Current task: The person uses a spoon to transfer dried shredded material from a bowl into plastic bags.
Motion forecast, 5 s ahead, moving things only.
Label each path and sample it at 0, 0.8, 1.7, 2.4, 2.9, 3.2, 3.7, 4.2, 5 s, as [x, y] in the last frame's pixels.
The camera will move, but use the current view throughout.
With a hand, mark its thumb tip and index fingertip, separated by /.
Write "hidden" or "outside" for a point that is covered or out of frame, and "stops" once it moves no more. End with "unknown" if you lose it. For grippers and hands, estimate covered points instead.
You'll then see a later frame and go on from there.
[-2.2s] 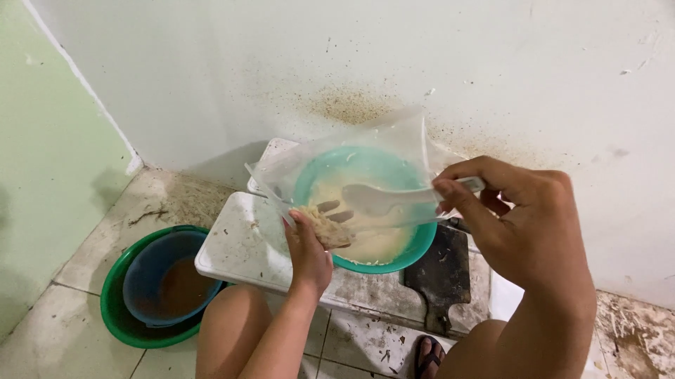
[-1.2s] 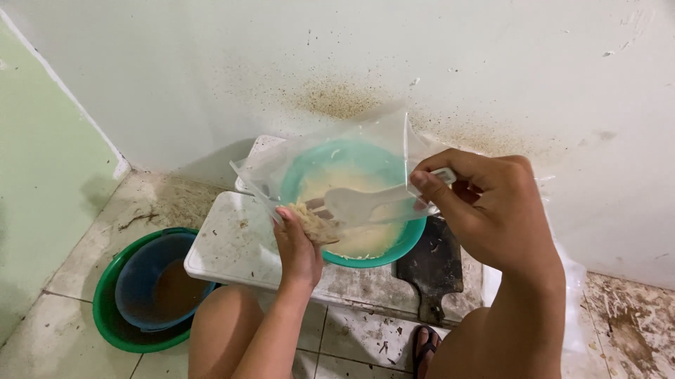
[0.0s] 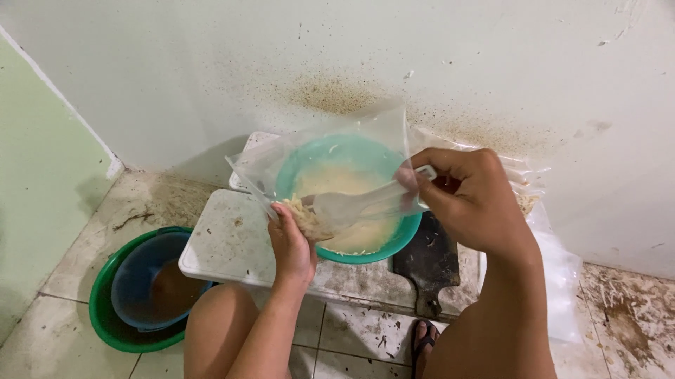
white plastic spoon: [365, 201] [392, 167] [410, 172] [371, 173] [349, 176] [344, 180] [329, 197] [345, 226] [380, 224]
clear plastic bag with shredded food: [325, 175] [311, 164] [264, 152] [240, 143] [246, 146] [246, 147] [240, 146] [241, 149] [271, 153]
left hand: [273, 204]/[286, 185] [268, 201]/[304, 194] [231, 200]/[256, 189] [220, 199]/[262, 179] [218, 197]/[261, 181] [218, 198]/[259, 180] [219, 197]/[258, 182] [218, 201]/[256, 181] [232, 199]/[264, 181]
right hand: [401, 173]/[397, 184] [460, 142]/[450, 147] [424, 170]/[422, 169] [388, 178]/[384, 174] [368, 182]/[363, 179] [361, 187]/[356, 184] [347, 211]/[344, 206] [367, 224]/[365, 223] [410, 203]/[402, 205]

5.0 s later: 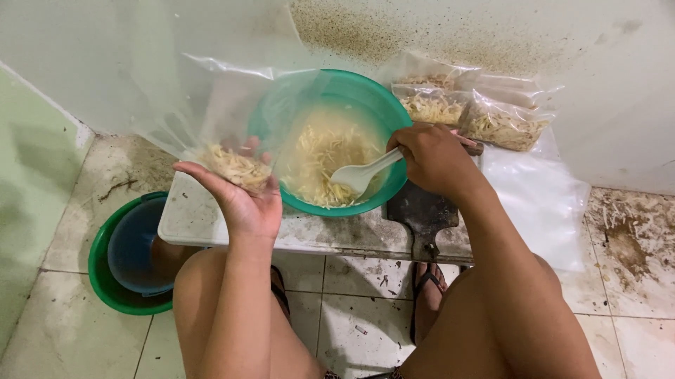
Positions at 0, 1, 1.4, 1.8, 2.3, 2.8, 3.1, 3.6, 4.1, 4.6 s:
white plastic spoon: [367, 172] [353, 171] [354, 172] [373, 154] [375, 172] [369, 179] [366, 180] [364, 178] [342, 173] [344, 154]
clear plastic bag with shredded food: [221, 100] [237, 105] [234, 109] [230, 110] [196, 106] [195, 109] [186, 103] [166, 101] [146, 96] [107, 117]
left hand: [177, 163]/[224, 135] [193, 157]/[182, 155] [180, 166]/[174, 156] [175, 176]/[175, 170] [174, 162]/[205, 136] [173, 161]/[201, 139] [174, 160]/[205, 141] [167, 165]/[200, 140] [167, 167]/[203, 143] [171, 177]/[207, 165]
right hand: [400, 144]/[391, 148] [391, 141]/[379, 147] [393, 144]/[382, 152] [422, 131]/[406, 137] [412, 140]/[399, 144] [404, 152]/[389, 154] [406, 153]/[392, 158] [403, 150]/[389, 158] [382, 149]/[370, 156] [392, 136]/[377, 143]

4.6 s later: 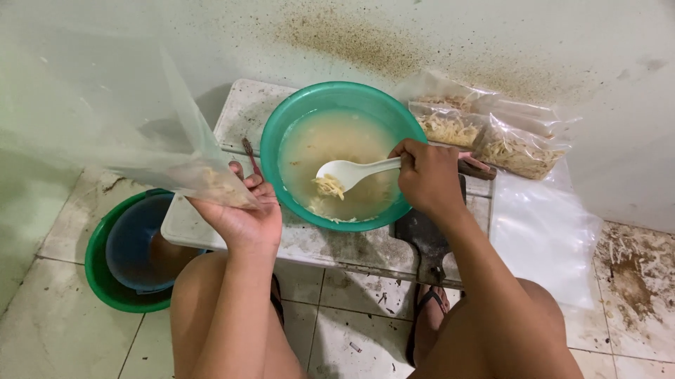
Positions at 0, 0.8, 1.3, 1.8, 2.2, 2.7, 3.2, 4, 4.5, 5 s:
white plastic spoon: [359, 171] [342, 195] [351, 189] [349, 187] [360, 184] [342, 193] [340, 199] [339, 192] [344, 185] [370, 174]
clear plastic bag with shredded food: [127, 116] [125, 118] [133, 110] [143, 108] [148, 110] [147, 107] [152, 105] [146, 108] [128, 105] [128, 111]
left hand: [183, 181]/[220, 170] [198, 178]/[224, 167] [203, 173]/[230, 166] [199, 172]/[236, 170] [197, 172]/[237, 170] [197, 170]/[241, 169] [201, 170]/[243, 169] [193, 172]/[240, 168] [183, 172]/[225, 168] [184, 172]/[223, 167]
right hand: [409, 156]/[392, 162] [372, 176]/[370, 187] [388, 168]/[380, 175] [390, 169]/[380, 177] [404, 164]/[391, 171] [378, 177]/[369, 184] [374, 182]/[366, 192] [378, 174]/[367, 179] [388, 173]/[375, 176] [421, 162]/[404, 166]

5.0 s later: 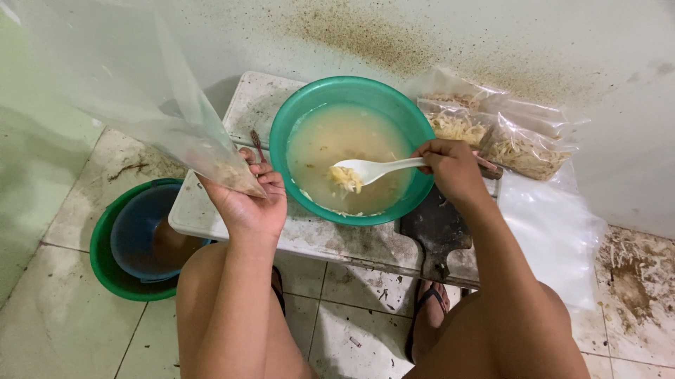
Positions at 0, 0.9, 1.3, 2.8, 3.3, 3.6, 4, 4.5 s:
white plastic spoon: [378, 168] [397, 186] [385, 191] [416, 144] [470, 82] [490, 74] [548, 55] [503, 94]
clear plastic bag with shredded food: [142, 97] [164, 97] [165, 97] [234, 95] [279, 105] [298, 118] [332, 129] [347, 130]
left hand: [196, 160]/[233, 157] [208, 158]/[243, 158] [209, 159]/[246, 158] [200, 135]/[232, 121] [233, 143]/[267, 153] [244, 148]/[256, 146] [259, 153]/[264, 143] [246, 170]/[293, 153]
right hand: [429, 157]/[412, 162] [424, 171]/[421, 172] [405, 178]/[410, 178] [449, 137]/[449, 143] [517, 70]/[518, 80] [570, 64]/[548, 73] outside/[660, 67] [635, 76]/[622, 101]

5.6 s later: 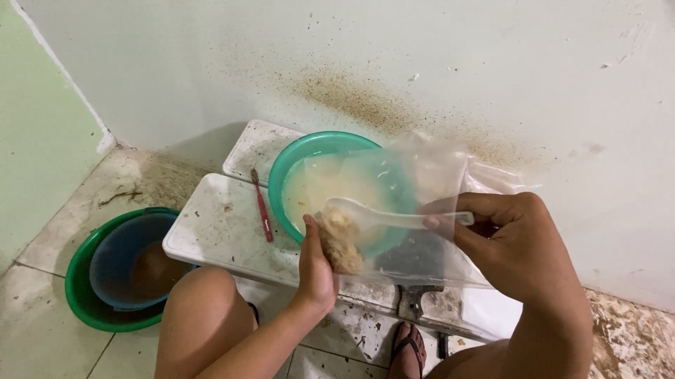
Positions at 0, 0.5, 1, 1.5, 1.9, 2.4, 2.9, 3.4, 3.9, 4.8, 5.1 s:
white plastic spoon: [388, 219] [403, 214] [415, 207] [402, 210] [398, 214] [414, 211] [413, 216] [410, 220] [416, 226] [420, 205] [412, 210]
clear plastic bag with shredded food: [380, 216] [389, 209] [384, 192] [375, 190] [382, 197] [381, 195] [379, 195] [379, 196] [379, 197] [387, 180] [383, 177]
left hand: [307, 221]/[344, 221] [327, 215]/[345, 211] [326, 205]/[340, 211] [317, 201]/[339, 200] [315, 197]/[340, 214] [309, 195]/[323, 215] [305, 197]/[326, 207] [306, 197]/[332, 201] [306, 197]/[330, 200] [336, 220]/[328, 194] [337, 219]/[327, 191]
right hand: [431, 220]/[423, 216] [444, 213]/[439, 213] [463, 210]/[465, 207] [452, 213]/[446, 207] [446, 226]/[443, 211] [458, 223]/[463, 214] [457, 217]/[457, 216] [448, 221]/[453, 218] [459, 220]/[458, 217] [480, 194]/[471, 196] [473, 203]/[466, 196]

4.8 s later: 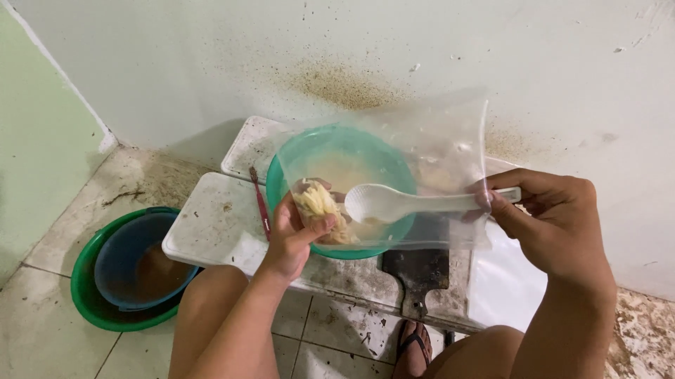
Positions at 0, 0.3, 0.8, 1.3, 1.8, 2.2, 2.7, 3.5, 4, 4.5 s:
white plastic spoon: [420, 203] [412, 208] [399, 204] [375, 200] [392, 187] [416, 187] [402, 192] [415, 193] [432, 180] [384, 198]
clear plastic bag with shredded food: [385, 177] [381, 174] [378, 175] [335, 178] [327, 175] [316, 169] [327, 173] [331, 174] [330, 173] [340, 186]
left hand: [333, 220]/[325, 192] [333, 219]/[323, 189] [331, 204]/[320, 172] [335, 199]/[296, 170] [323, 192]/[282, 166] [303, 190]/[257, 159] [316, 192]/[271, 157] [319, 193]/[272, 161] [318, 193]/[271, 162] [333, 201]/[293, 171]
right hand: [483, 191]/[474, 193] [476, 200]/[469, 193] [451, 195]/[443, 193] [411, 198]/[409, 186] [443, 174]/[433, 176] [459, 178]/[451, 179] [434, 186]/[431, 189] [436, 188]/[438, 185] [470, 166]/[464, 170] [421, 202]/[416, 191]

